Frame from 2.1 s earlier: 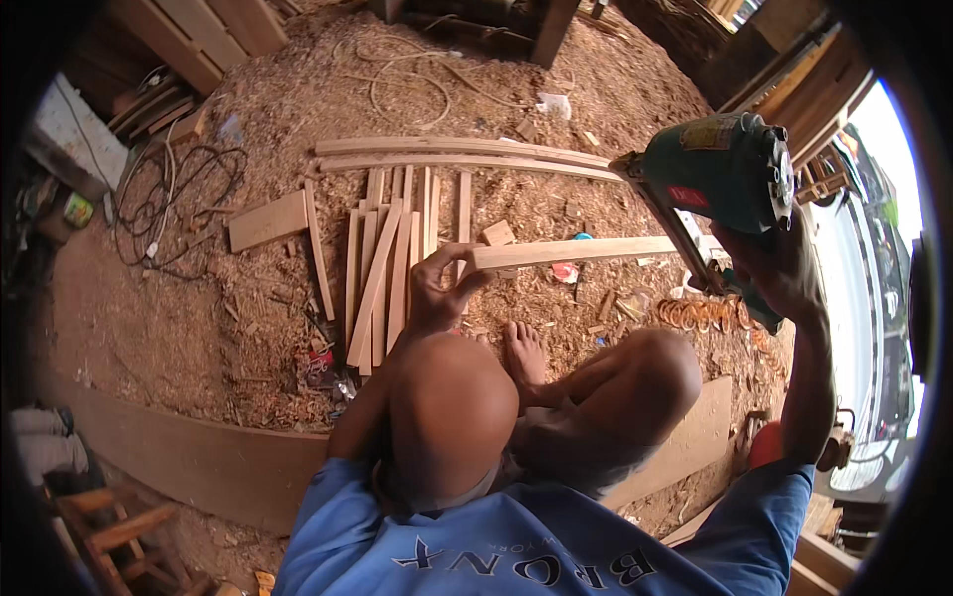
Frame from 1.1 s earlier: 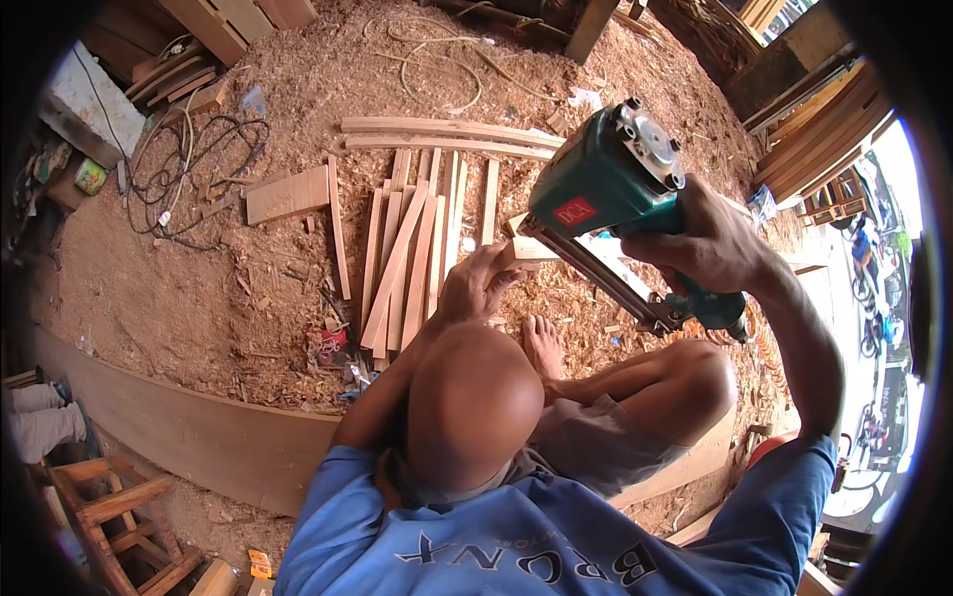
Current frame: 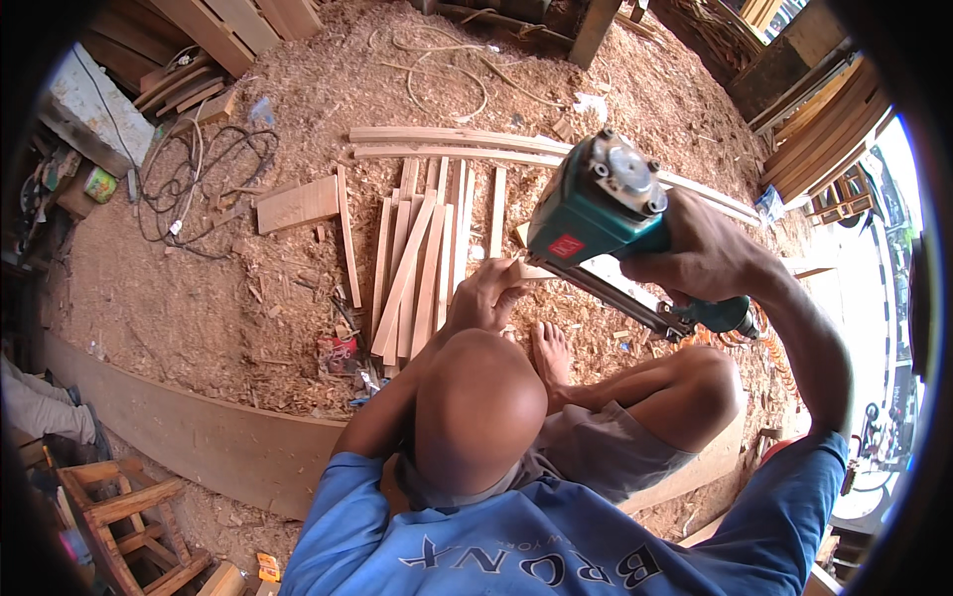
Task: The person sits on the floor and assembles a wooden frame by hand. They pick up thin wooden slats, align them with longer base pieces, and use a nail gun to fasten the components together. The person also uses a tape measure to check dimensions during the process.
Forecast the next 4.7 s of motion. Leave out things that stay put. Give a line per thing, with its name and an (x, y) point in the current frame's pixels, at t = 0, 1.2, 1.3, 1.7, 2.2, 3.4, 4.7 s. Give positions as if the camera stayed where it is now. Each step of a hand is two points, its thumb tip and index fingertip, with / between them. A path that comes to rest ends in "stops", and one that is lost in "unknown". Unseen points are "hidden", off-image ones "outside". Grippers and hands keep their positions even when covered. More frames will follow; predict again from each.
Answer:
green pneumatic nail gun: (610, 223) (638, 385) (635, 388) (622, 376) (603, 358) stops
long wooden strip with short end slats (frame): (614, 274) (725, 262) (702, 267) (699, 250) (682, 241) (692, 232) (624, 175)
blue tape measure with yellow blade: (613, 248) (613, 248) (613, 248) (613, 248) (613, 248) (689, 338) (604, 337)
left hand: (525, 287)/(514, 264) (526, 283)/(517, 253) (524, 290)/(515, 259) (537, 272)/(527, 245) (532, 260)/(522, 234) (553, 249)/(546, 219) (367, 168)/(358, 144)
right hand: (632, 269)/(651, 259) (611, 396)/(630, 383) (605, 397)/(625, 384) (575, 411)/(589, 400) (607, 256)/(616, 244) (647, 358)/(640, 361) (753, 219)/(739, 205)

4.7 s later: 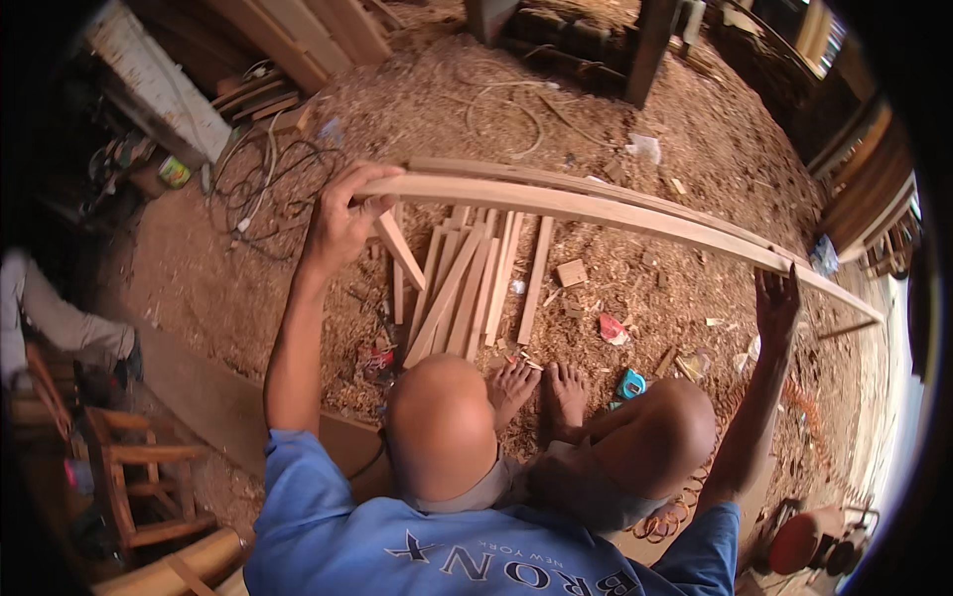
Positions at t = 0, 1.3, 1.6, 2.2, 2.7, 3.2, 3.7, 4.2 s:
long wooden strip with short end slats (frame): (648, 221) (601, 238) (641, 239) (634, 242) (576, 244) (612, 254) (582, 257) (574, 250)
blue tape measure with yellow blade: (631, 384) (631, 384) (642, 384) (628, 380) (687, 330) (426, 237) (617, 338) (367, 235)
left hand: (399, 204)/(396, 180) (336, 236)/(335, 219) (313, 227)/(318, 214) (303, 227)/(301, 216) (328, 233)/(332, 225) (328, 233)/(338, 225) (367, 253)/(357, 233) (315, 226)/(345, 223)
right hand: (792, 271)/(780, 255) (729, 264)/(704, 257) (633, 399)/(644, 391) (619, 383)/(641, 379) (689, 343)/(683, 319) (415, 269)/(422, 234) (596, 350)/(604, 339) (373, 245)/(373, 224)

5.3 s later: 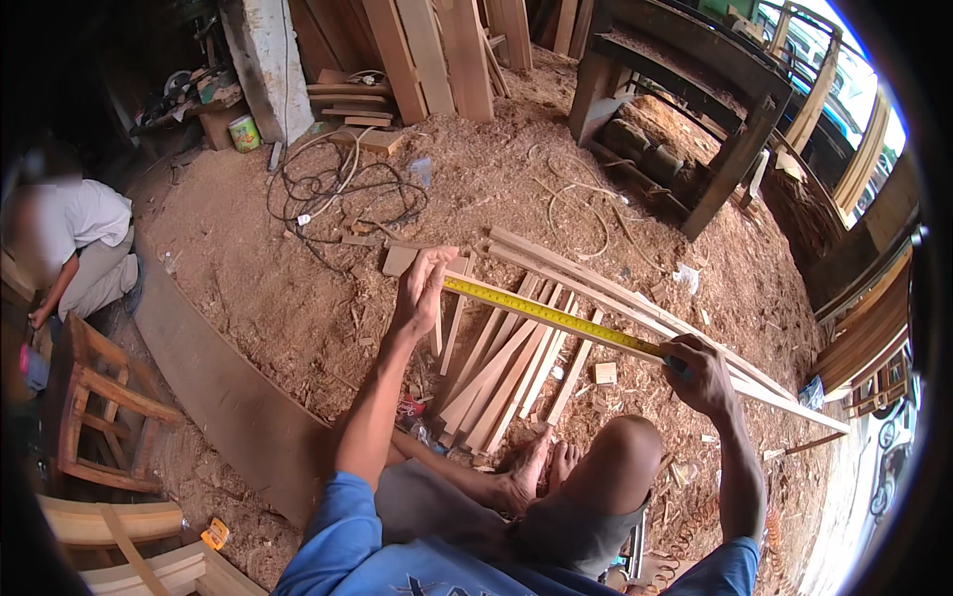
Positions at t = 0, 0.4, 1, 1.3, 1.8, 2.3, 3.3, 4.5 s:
long wooden strip with short end slats (frame): (640, 352) (625, 340) (636, 347) (649, 354) stops
blue tape measure with yellow blade: (677, 364) (659, 346) (662, 349) (683, 357) stops
left hand: (443, 264)/(451, 255) (425, 273)/(429, 249) (420, 264)/(430, 258) (430, 263)/(437, 260) (580, 328)/(578, 310) (590, 330)/(581, 311) (596, 336)/(584, 317) (598, 335)/(584, 319)
right hand: (669, 370)/(666, 351) (652, 353)/(647, 337) (655, 357)/(643, 339) (671, 364)/(662, 349) stops

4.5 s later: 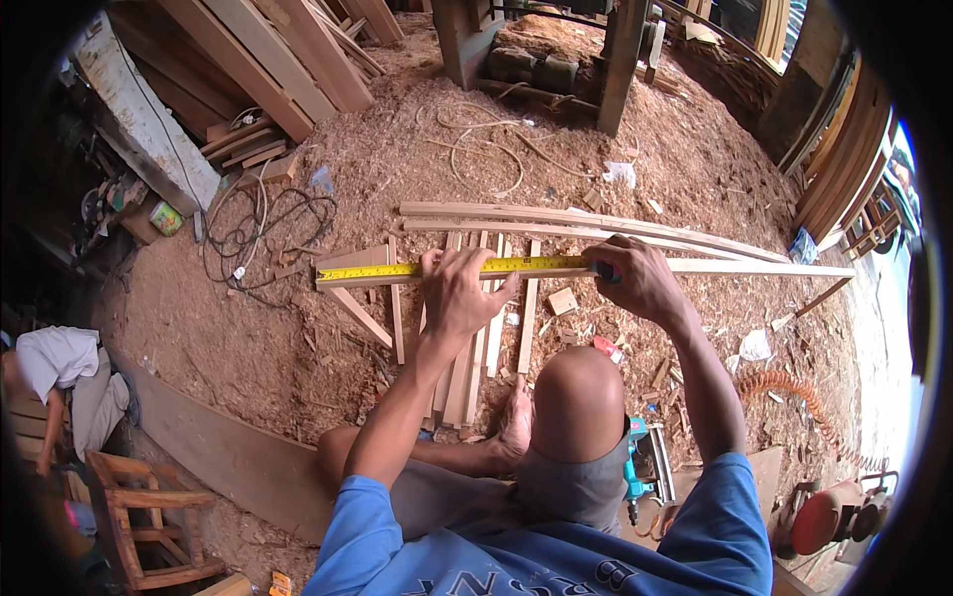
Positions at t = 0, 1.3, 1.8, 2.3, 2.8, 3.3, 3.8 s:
long wooden strip with short end slats (frame): (573, 273) (562, 273) (586, 267) (590, 263) (580, 266) (581, 260) (596, 252)
blue tape measure with yellow blade: (606, 270) (581, 289) (662, 321) (640, 383) (634, 386) (628, 389) (622, 392)
short thin wooden slat: (529, 308) (529, 308) (529, 308) (529, 308) (529, 307) (536, 302) (611, 324)
left hand: (512, 273)/(492, 263) (515, 279)/(488, 234) (513, 270)/(488, 243) (515, 266)/(489, 266) (517, 268)/(492, 268) (517, 261)/(491, 262) (515, 255)/(490, 256)
right hand: (606, 273)/(584, 259) (579, 298)/(574, 287) (649, 319)/(651, 304) (631, 380)/(633, 379) (530, 309)/(545, 299) (535, 300)/(538, 301) (604, 299)/(600, 294)

